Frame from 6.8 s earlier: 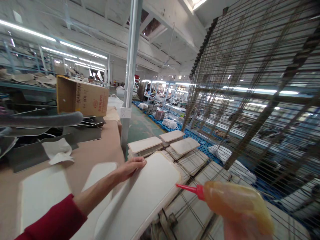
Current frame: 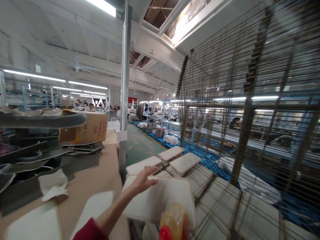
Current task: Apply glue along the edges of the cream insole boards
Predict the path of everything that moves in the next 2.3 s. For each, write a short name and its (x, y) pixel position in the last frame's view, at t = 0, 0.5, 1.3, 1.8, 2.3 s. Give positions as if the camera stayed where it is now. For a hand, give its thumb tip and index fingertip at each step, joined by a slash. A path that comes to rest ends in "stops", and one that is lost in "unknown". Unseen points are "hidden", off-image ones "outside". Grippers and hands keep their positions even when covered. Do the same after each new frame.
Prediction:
glue squeeze bottle with red nozzle: hidden hidden (218, 208) (219, 216) (225, 226)
cream insole board: (156, 200) (149, 198) (134, 219) (134, 222) (131, 223)
left hand: (158, 184)/(158, 174) (159, 182)/(154, 179) (148, 195)/(151, 195) (146, 196)/(152, 196) (144, 196)/(150, 197)

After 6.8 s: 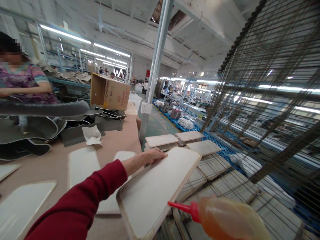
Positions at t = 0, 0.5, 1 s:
cream insole board: (158, 189) (160, 187) (161, 182)
left hand: (172, 158)/(167, 159) (171, 155)/(167, 157) (169, 151)/(165, 153)

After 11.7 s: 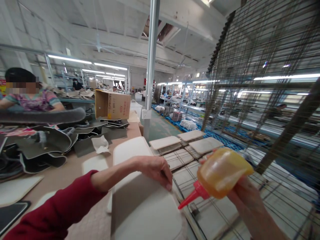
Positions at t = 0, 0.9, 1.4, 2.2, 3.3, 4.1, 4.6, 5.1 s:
glue squeeze bottle with red nozzle: (222, 173) (212, 171) (210, 170) (210, 168) (206, 176) (204, 181) stops
cream insole board: (142, 203) (138, 203) (133, 197) (129, 191) (126, 193) (121, 191) (117, 194) (123, 197)
left hand: (174, 194)/(167, 195) (164, 191)/(164, 196) (157, 181)/(157, 186) (150, 163)/(139, 165) (145, 159)/(137, 164) (141, 159)/(135, 165) (136, 156)/(134, 163) (135, 159)/(132, 166)
right hand: (238, 171)/(220, 152) (225, 168)/(207, 151) (222, 166)/(211, 149) (215, 168)/(216, 157) (208, 178)/(212, 170) (209, 181)/(205, 166) (212, 180)/(207, 172) (208, 183)/(205, 176)

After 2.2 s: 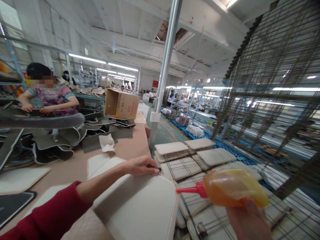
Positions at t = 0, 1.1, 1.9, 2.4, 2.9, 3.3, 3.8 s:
glue squeeze bottle with red nozzle: (231, 189) (225, 197) (224, 203) (228, 209) (226, 208) (217, 202) (210, 198)
cream insole board: (138, 203) (133, 204) (127, 200) (122, 202) (129, 207) (129, 207) (129, 210)
left hand: (162, 173)/(148, 173) (157, 168)/(146, 171) (151, 166)/(143, 171) (146, 161)/(142, 169) (143, 165)/(139, 171) stops
right hand: (239, 191)/(239, 176) (229, 202)/(231, 191) (233, 207)/(225, 185) (239, 207)/(229, 194) (233, 210)/(228, 200) (223, 204)/(222, 192) (213, 201)/(214, 183)

